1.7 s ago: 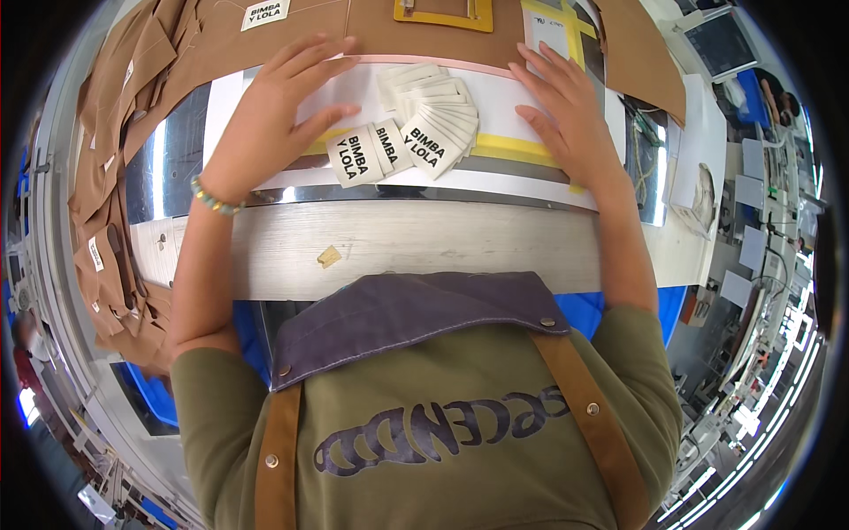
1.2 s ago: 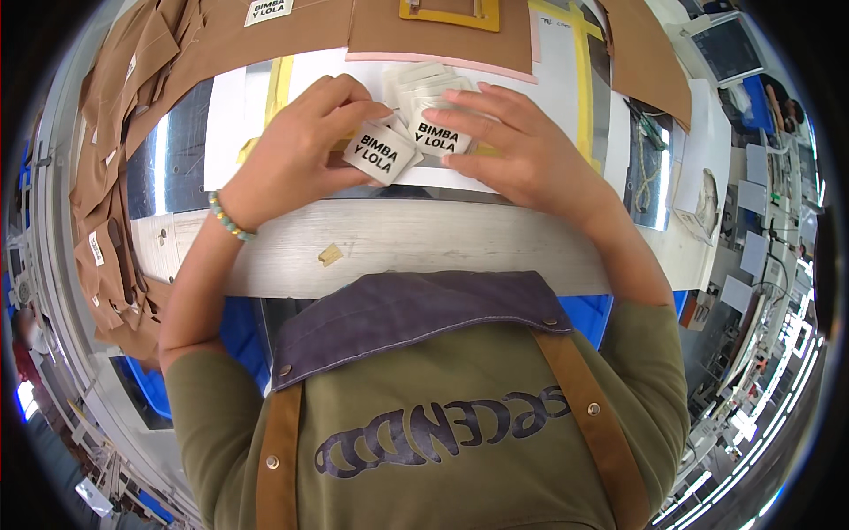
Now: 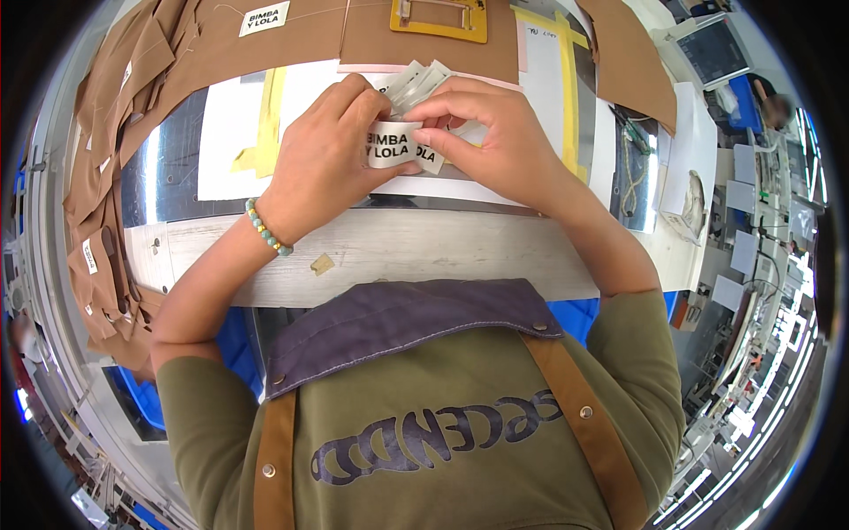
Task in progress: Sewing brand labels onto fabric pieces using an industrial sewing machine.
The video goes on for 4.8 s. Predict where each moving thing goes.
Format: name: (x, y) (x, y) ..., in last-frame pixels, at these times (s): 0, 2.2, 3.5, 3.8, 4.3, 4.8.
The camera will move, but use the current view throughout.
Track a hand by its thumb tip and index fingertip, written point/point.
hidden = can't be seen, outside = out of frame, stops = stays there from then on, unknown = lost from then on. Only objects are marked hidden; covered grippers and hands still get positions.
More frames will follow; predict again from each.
brown fabric piece: (430, 42) (430, 44) (438, 23) (454, 23) (414, 36) (414, 39)
white BIMBA Y LOLA label: (390, 144) (430, 15) outside (436, 1) (399, 11) (396, 13)
left hand: (405, 168)/(381, 119) (373, 42)/(381, 10) (357, 44)/(368, 9) (369, 40)/(384, 2) (377, 42)/(390, 17) (377, 44)/(388, 21)
right hand: (419, 139)/(408, 120) (462, 35)/(424, 20) (469, 23)/(436, 6) (529, 2)/outside (529, 7)/outside (527, 7)/outside

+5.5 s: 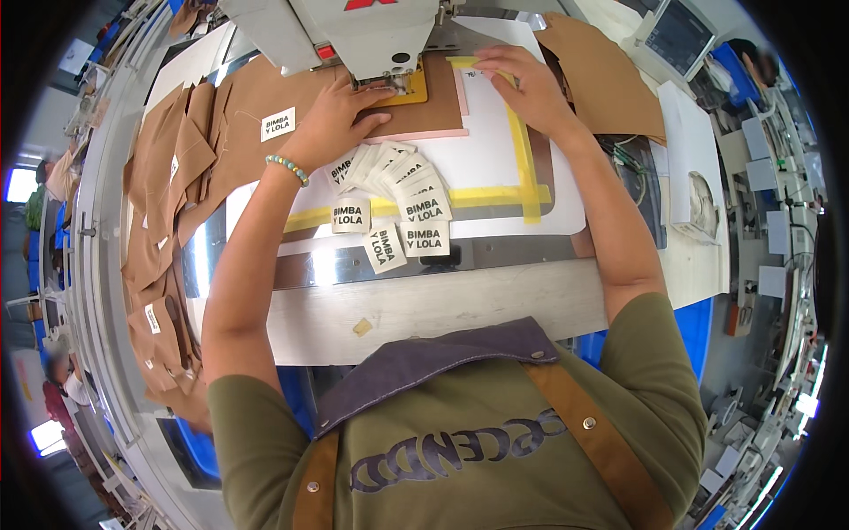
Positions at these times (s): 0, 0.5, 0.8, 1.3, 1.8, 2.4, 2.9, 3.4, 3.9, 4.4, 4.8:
brown fabric piece: (409, 109) (394, 110) (389, 111) (423, 118) (420, 119) (381, 126) (280, 139) stops
white BIMBA Y LOLA label: (390, 83) (385, 86) (385, 86) (385, 86) (404, 114) (377, 133) (271, 128) stops
pile of white brand labels: (398, 175) (398, 175) (398, 175) (398, 175) (398, 175) (398, 175) (398, 175) (398, 175) (398, 175) (425, 195) (420, 196)
white BIMBA Y LOLA label: (383, 248) (383, 248) (383, 248) (383, 248) (383, 248) (383, 248) (383, 248) (411, 273) (407, 271) (369, 239) (399, 234)
white BIMBA Y LOLA label: (426, 240) (426, 240) (426, 240) (426, 240) (426, 240) (426, 240) (426, 240) (454, 298) (473, 284) (484, 216) (448, 197)
left hand: (382, 116)/(389, 92) (339, 139)/(337, 100) (341, 133)/(343, 97) (374, 124)/(371, 109) (353, 146)/(353, 139) (307, 153)/(303, 149) (226, 166)/(223, 144) (413, 287)/(410, 253) (398, 275)/(395, 263) (364, 232)/(357, 230) (397, 222)/(386, 222)
right hand: (492, 76)/(478, 63) (450, 122)/(443, 97) (451, 123)/(446, 97) (487, 143)/(484, 113) (490, 192)/(477, 167) (469, 168)/(447, 150) (483, 269)/(476, 243) (468, 315)/(468, 304) (495, 290)/(483, 284) (475, 255)/(467, 179) (442, 242)/(405, 171)

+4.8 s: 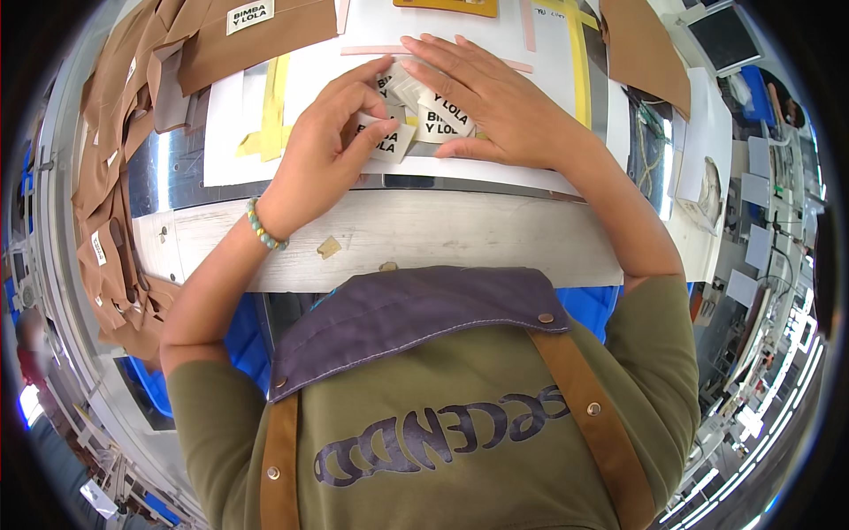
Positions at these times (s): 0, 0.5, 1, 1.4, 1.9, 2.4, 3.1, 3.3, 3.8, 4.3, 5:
pile of white brand labels: (422, 95) (420, 100) (426, 99) (461, 100) (463, 112) (457, 115) (463, 104) (454, 97) stops
white BIMBA Y LOLA label: (385, 139) (296, 76) (306, 72) (439, 96) (452, 107) (444, 105) stops
white BIMBA Y LOLA label: (451, 106) (460, 113) (468, 119) (474, 124) (490, 143) (472, 140) stops
brown fabric piece: hidden hidden hidden hidden hidden (651, 44) (651, 44) (652, 38) (656, 30) (653, 30) (534, 4)
left hand: (385, 126)/(371, 124) (284, 73)/(287, 64) (280, 68)/(294, 58) (426, 78)/(427, 68) (444, 146)/(461, 74) (419, 145)/(466, 76) (436, 147)/(457, 81) (427, 118)/(445, 64) (399, 100)/(423, 65) (409, 107)/(435, 79) (466, 38)/(478, 25)
right hand: (435, 156)/(404, 68) (414, 152)/(384, 94) (438, 128)/(417, 116) (509, 86)/(494, 62) (496, 166)/(483, 109) (474, 161)/(477, 106) (556, 84)/(573, 68) (610, 49)/(622, 48) (687, 31)/(679, 30) (665, 22)/(656, 18) (513, 58)/(504, 35)

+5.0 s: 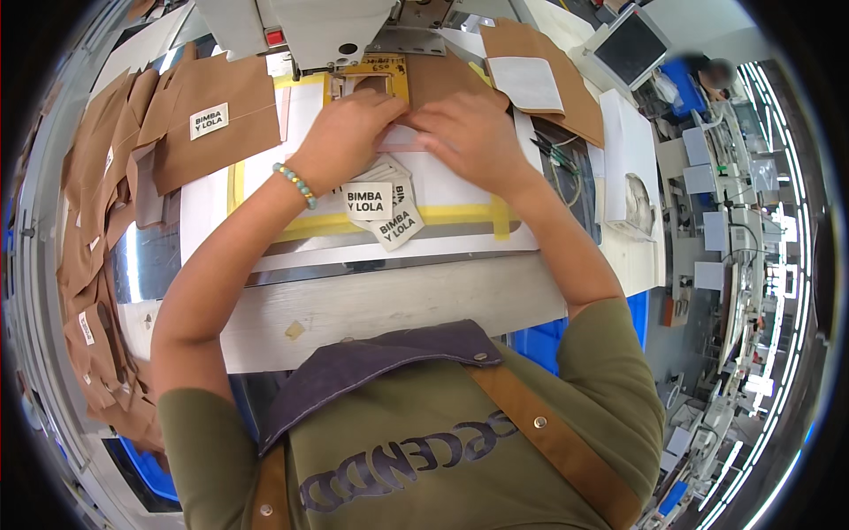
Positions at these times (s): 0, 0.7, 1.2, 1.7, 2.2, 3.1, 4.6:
brown fabric piece: (438, 87) (400, 128) (403, 146) (455, 120) (396, 116) (359, 114) (360, 117)
brown fabric piece: (537, 79) (571, 66) (554, 86) stops
left hand: (388, 128)/(396, 113) (317, 140)/(328, 131) (315, 145)/(332, 126) (382, 138)/(382, 134) (319, 132)/(323, 125) (298, 179)/(310, 134) (291, 179)/(293, 142)
right hand: (429, 138)/(419, 119) (616, 84)/(615, 85) (430, 223)/(421, 165) (513, 163)/(505, 145) (454, 145)/(441, 125) (433, 169)/(429, 124) (438, 169)/(424, 134)

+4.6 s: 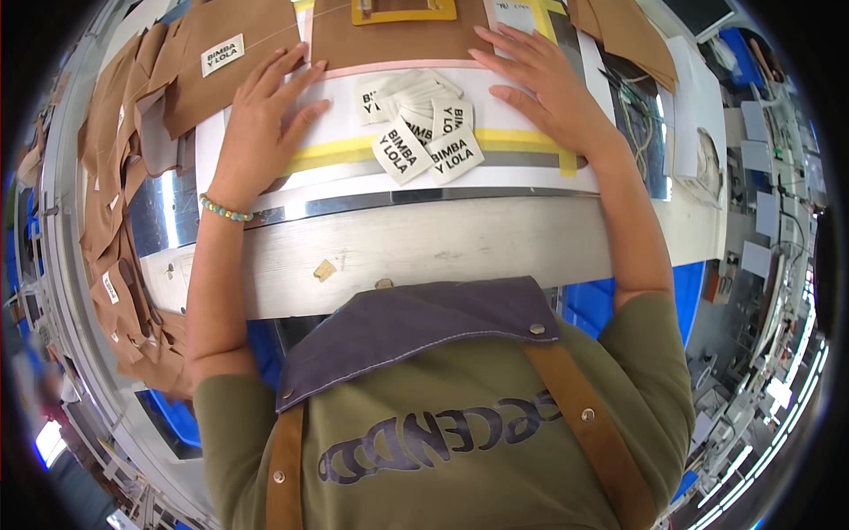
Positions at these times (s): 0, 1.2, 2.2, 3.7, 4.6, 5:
white BIMBA Y LOLA label: (455, 155) (443, 128) outside (411, 14) (400, 9) (395, 9)
left hand: (320, 105)/(322, 65) (215, 279)/(200, 273) (276, 256)/(269, 243) (344, 98)/(363, 66) (380, 61)/(384, 18) (368, 56)/(372, 15)
right hand: (493, 93)/(475, 54) (449, 135)/(454, 126) outside (423, 5)/(419, 1) (451, 22)/(428, 15) (434, 19)/(403, 11)

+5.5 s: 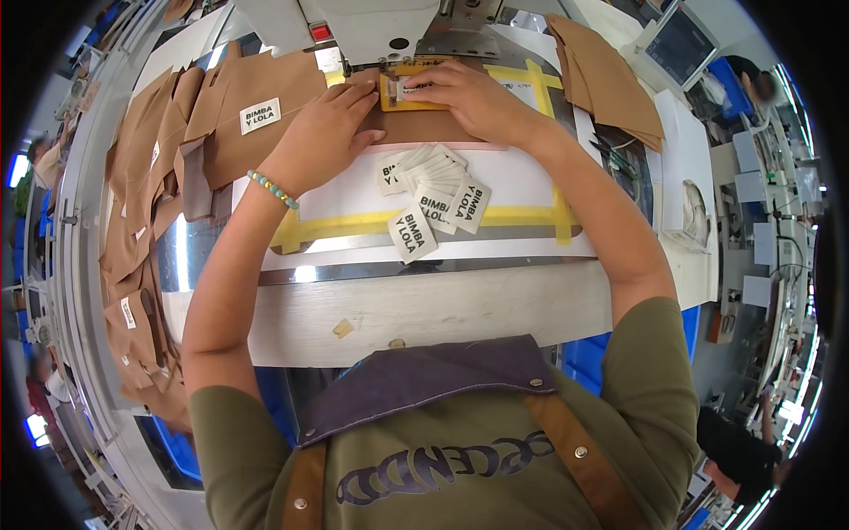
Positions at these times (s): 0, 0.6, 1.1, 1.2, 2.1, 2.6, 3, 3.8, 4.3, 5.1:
white BIMBA Y LOLA label: (415, 89) (410, 88) (401, 70) (401, 70) (400, 93) (395, 90) (395, 92) (389, 75) (389, 75) (359, 105)
brown fabric piece: (419, 117) (414, 114) (411, 101) (411, 101) (408, 117) (410, 118) (411, 120) (400, 100) (391, 100) (358, 105)
left hand: (373, 131)/(373, 92) (275, 509)/(285, 498) outside outside (387, 195)/(403, 151) (385, 124)/(399, 95) (388, 128)/(400, 98) (356, 94)/(356, 62) (332, 122)/(338, 77) (277, 151)/(289, 135)
right hand: (451, 100)/(409, 97) (444, 95)/(410, 95) (438, 77)/(404, 75) (435, 75)/(401, 75) (678, 506)/(652, 509) (485, 97)/(491, 101) (490, 93)/(495, 91) (491, 90)/(497, 83) (472, 121)/(463, 93) (547, 171)/(533, 156)

